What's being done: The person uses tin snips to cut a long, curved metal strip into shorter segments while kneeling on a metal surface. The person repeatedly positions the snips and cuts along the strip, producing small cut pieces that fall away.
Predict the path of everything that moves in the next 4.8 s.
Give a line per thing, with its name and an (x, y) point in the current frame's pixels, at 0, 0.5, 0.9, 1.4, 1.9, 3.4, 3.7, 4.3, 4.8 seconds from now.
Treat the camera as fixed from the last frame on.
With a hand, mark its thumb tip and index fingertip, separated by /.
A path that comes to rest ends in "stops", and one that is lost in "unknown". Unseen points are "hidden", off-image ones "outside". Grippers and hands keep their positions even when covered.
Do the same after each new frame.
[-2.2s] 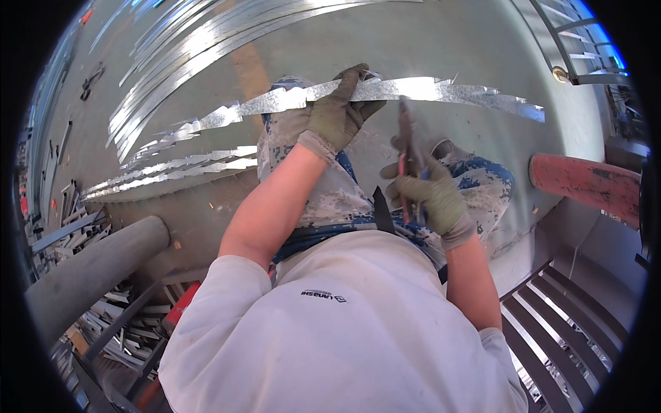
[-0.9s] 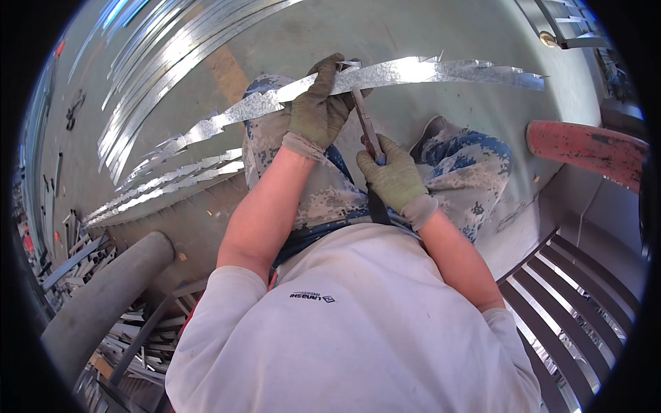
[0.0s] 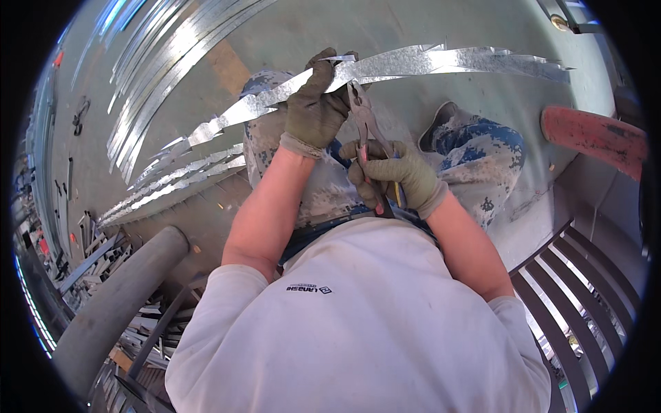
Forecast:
notched shiny metal strip: (302, 80) (305, 81) (308, 80) (307, 83) (306, 83) (321, 77) (320, 78) (329, 68) (322, 72)
red and yellow handled snips: (369, 134) (377, 138) (385, 134) (387, 131) (385, 133) (381, 117) (381, 118) (389, 103) (403, 127)
left hand: (311, 65)/(329, 50) (333, 68)/(341, 54) (333, 68)/(342, 53) (336, 70)/(344, 55) (336, 69)/(344, 54) (353, 62)/(365, 46) (353, 62)/(367, 48) (364, 54)/(374, 43) (357, 57)/(370, 45)
right hand: (366, 163)/(347, 153) (369, 165)/(362, 146) (376, 158)/(375, 145) (375, 155)/(376, 141) (375, 159)/(377, 153) (376, 153)/(398, 119) (374, 156)/(400, 122) (385, 138)/(415, 109) (405, 155)/(414, 131)

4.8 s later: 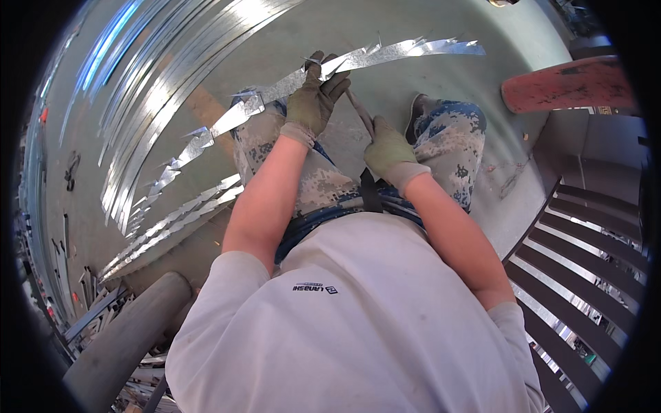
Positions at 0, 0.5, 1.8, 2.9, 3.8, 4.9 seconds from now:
notched shiny metal strip: (286, 85) (280, 90) (277, 90) (249, 112) (257, 98) (265, 95)
red and yellow handled snips: (365, 119) (358, 130) (347, 121) (426, 69) (376, 58) (335, 120)
left hand: (312, 65)/(322, 55) (306, 68)/(316, 55) (304, 69)/(313, 57) (278, 88)/(289, 71) (270, 71)/(292, 63) (280, 68)/(297, 64)
right hand: (372, 141)/(376, 121) (356, 143)/(342, 131) (342, 129)/(330, 133) (427, 59)/(409, 43) (372, 54)/(356, 47) (330, 135)/(335, 129)

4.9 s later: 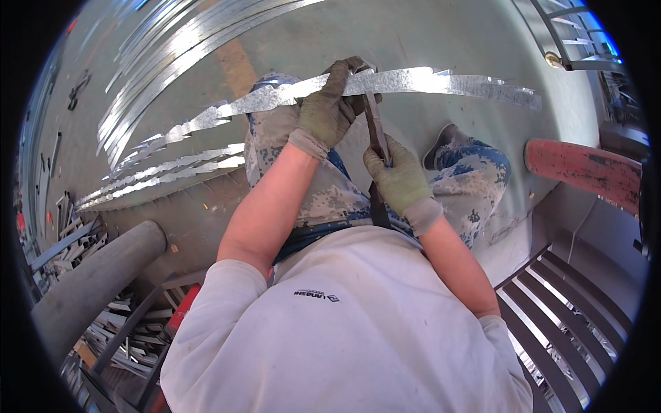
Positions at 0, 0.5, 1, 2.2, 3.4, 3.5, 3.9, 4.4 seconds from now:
left hand: (341, 65)/(359, 66) (341, 66)/(360, 64) (338, 65)/(359, 63) (350, 72)/(364, 67) (347, 70)/(359, 65) (348, 70)/(360, 66) (349, 72)/(362, 65) (353, 75)/(361, 66)
right hand: (368, 153)/(372, 145) (362, 158)/(365, 147) (364, 161)/(362, 149) (362, 157)/(353, 149) (370, 155)/(372, 148) (370, 155)/(372, 148) (373, 150)/(374, 144) (375, 161)/(375, 137)

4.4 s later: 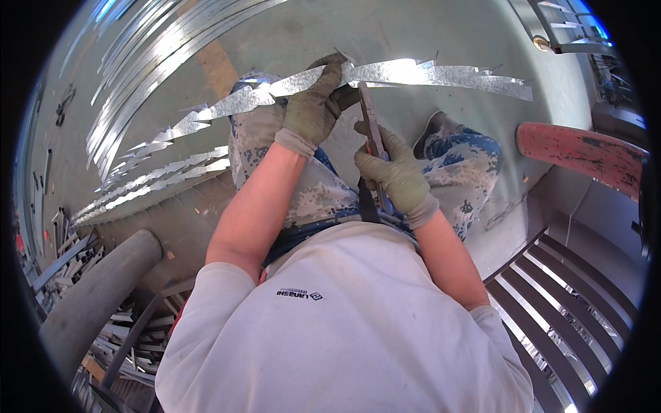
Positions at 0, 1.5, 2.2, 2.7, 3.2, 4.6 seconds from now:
notched shiny metal strip: (297, 83) (312, 81) (311, 81) (306, 78) (308, 78) (303, 81)
red and yellow handled snips: (372, 132) (369, 122) (376, 121) (379, 147) (376, 139) (407, 156)
left hand: (331, 69)/(339, 59) (350, 64)/(361, 58) (348, 66)/(357, 57) (346, 65)/(353, 53) (345, 65)/(354, 49) (341, 66)/(348, 55)
right hand: (359, 156)/(359, 131) (360, 157)/(389, 117) (377, 157)/(396, 117) (380, 175)/(361, 146) (386, 165)/(353, 136) (405, 176)/(391, 141)

